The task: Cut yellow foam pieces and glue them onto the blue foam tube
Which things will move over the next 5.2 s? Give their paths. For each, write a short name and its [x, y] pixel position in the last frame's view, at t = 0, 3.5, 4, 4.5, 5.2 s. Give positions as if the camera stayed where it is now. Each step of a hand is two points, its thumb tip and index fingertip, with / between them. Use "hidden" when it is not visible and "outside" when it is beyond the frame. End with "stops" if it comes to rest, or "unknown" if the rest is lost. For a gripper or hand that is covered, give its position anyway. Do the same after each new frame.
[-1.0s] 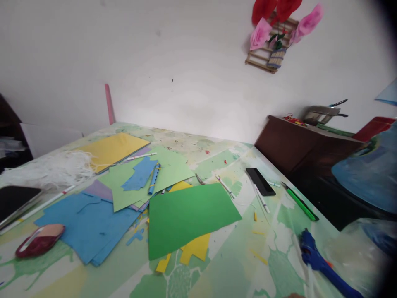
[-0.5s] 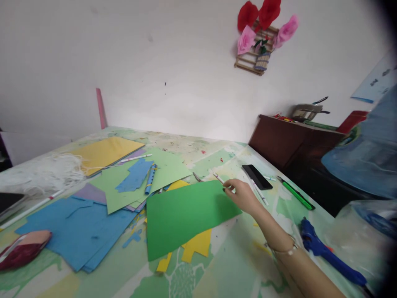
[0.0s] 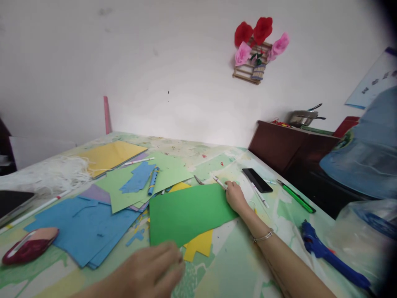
white marker with purple tip: [223, 185] [207, 205] [205, 206] [204, 208] [202, 210]
right hand: [223, 190]/[225, 185] [198, 211]/[202, 205] [198, 211]/[199, 207] [198, 212]/[197, 209] [199, 213]/[195, 212]

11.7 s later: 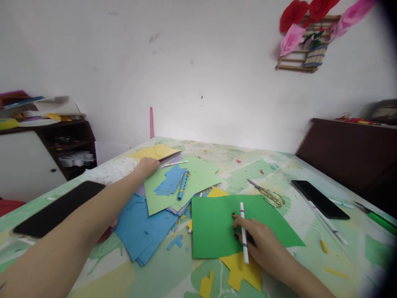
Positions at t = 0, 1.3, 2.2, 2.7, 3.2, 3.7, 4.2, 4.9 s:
dark green sheet: [236, 226] [236, 226] [236, 226] [239, 223] [237, 231] [246, 232] [272, 239] [261, 237]
white marker with purple tip: [244, 233] [241, 229] [245, 229] [262, 213] [272, 202] [313, 212] [372, 217] [323, 205]
left hand: [158, 170]/[157, 165] [161, 172]/[161, 166] [198, 246]/[198, 240] unknown
right hand: [243, 235]/[233, 231] [238, 231]/[231, 227] [242, 237]/[235, 231] [258, 204]/[254, 212] [261, 204]/[258, 202] [306, 210]/[303, 207] [329, 204]/[320, 201] [309, 203]/[301, 202]

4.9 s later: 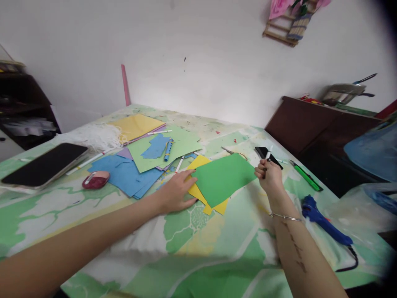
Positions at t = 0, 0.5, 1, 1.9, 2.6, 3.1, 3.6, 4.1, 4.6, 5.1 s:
white marker with purple tip: [267, 158] [238, 157] [232, 161] [219, 168] [224, 181] stops
small white marker cap: hidden hidden hidden [210, 182] [206, 188] stops
left hand: [195, 199]/[198, 183] [219, 216]/[225, 214] [215, 210]/[223, 209] [211, 188]/[210, 190] [207, 191]/[207, 194] stops
right hand: [259, 157]/[255, 158] [235, 159]/[231, 165] [229, 161]/[224, 164] [218, 167]/[218, 170] [208, 180]/[211, 185] [207, 181]/[210, 184] stops

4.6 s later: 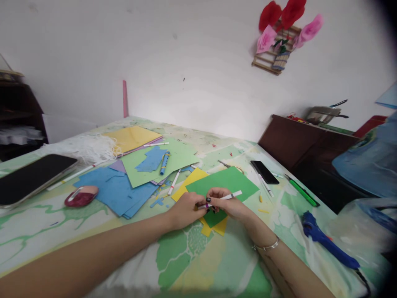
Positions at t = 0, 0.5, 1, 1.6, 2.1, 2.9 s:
white marker with purple tip: [223, 199] [223, 199] [224, 199] [237, 186] [239, 188] [206, 172]
small white marker cap: [203, 206] [203, 207] [203, 206] [194, 194] [179, 176] [179, 176]
left hand: [205, 209]/[204, 213] [205, 209]/[203, 213] [204, 209]/[203, 213] [195, 194]/[196, 197] [202, 208]/[208, 204] [219, 241]/[230, 228]
right hand: [206, 200]/[209, 202] [206, 200]/[209, 202] [206, 200]/[208, 202] [226, 180]/[226, 181] [225, 178]/[220, 183] [194, 167]/[190, 177]

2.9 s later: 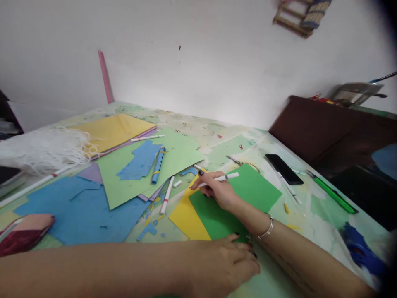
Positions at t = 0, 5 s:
white marker with purple tip: [217, 180] [213, 162]
left hand: outside/[259, 274] [203, 205]/[204, 198]
right hand: [199, 173]/[193, 187] [197, 170]/[208, 168]

